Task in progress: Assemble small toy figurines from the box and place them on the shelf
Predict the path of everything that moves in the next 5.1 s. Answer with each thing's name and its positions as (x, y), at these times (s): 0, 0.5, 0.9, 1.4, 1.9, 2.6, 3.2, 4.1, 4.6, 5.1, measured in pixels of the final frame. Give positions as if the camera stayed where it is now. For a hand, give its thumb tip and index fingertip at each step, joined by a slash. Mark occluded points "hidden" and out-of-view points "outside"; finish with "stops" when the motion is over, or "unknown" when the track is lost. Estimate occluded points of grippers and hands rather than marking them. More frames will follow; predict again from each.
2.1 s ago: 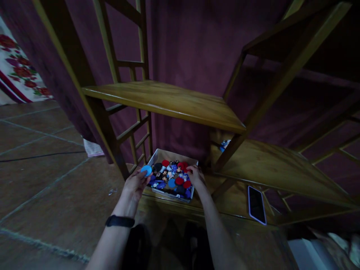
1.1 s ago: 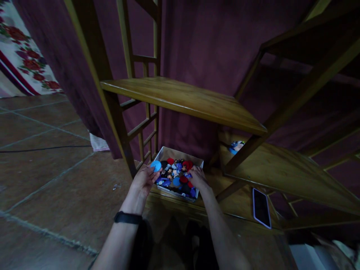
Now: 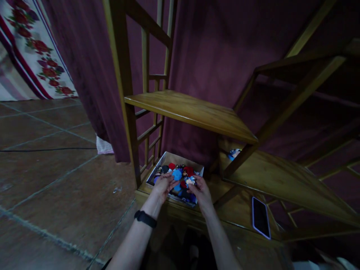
light blue round base: (177, 174) (179, 173) (179, 178) (180, 181) (180, 184) (178, 186) (179, 188) (182, 181) (179, 198) (180, 244)
small white toy figurine: (191, 181) (188, 176) (187, 177) (186, 178) (185, 180) (184, 182) (181, 182) (181, 175) (176, 191) (178, 232)
left hand: (176, 178)/(176, 173) (183, 177)/(182, 177) (182, 176)/(180, 179) (182, 176)/(179, 182) (181, 179)/(179, 181) (182, 179)/(178, 183) (181, 181)/(178, 182) (178, 179)/(176, 177) (173, 196)/(172, 195) (177, 244)/(175, 238)
right hand: (190, 184)/(191, 176) (187, 179)/(189, 174) (186, 181)/(186, 175) (186, 182)/(186, 177) (186, 184)/(185, 179) (184, 184)/(183, 180) (184, 184)/(180, 178) (195, 188)/(189, 180) unknown

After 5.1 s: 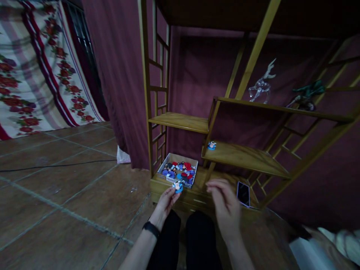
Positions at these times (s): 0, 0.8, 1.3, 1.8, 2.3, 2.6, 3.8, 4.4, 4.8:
light blue round base: (179, 191) (188, 198) stops
small white toy figurine: (178, 185) (188, 192) stops
left hand: (177, 190)/(176, 188) (185, 195)/(185, 194) stops
right hand: (209, 192)/(205, 184) (193, 192)/(190, 191) (192, 193)/(190, 191) stops

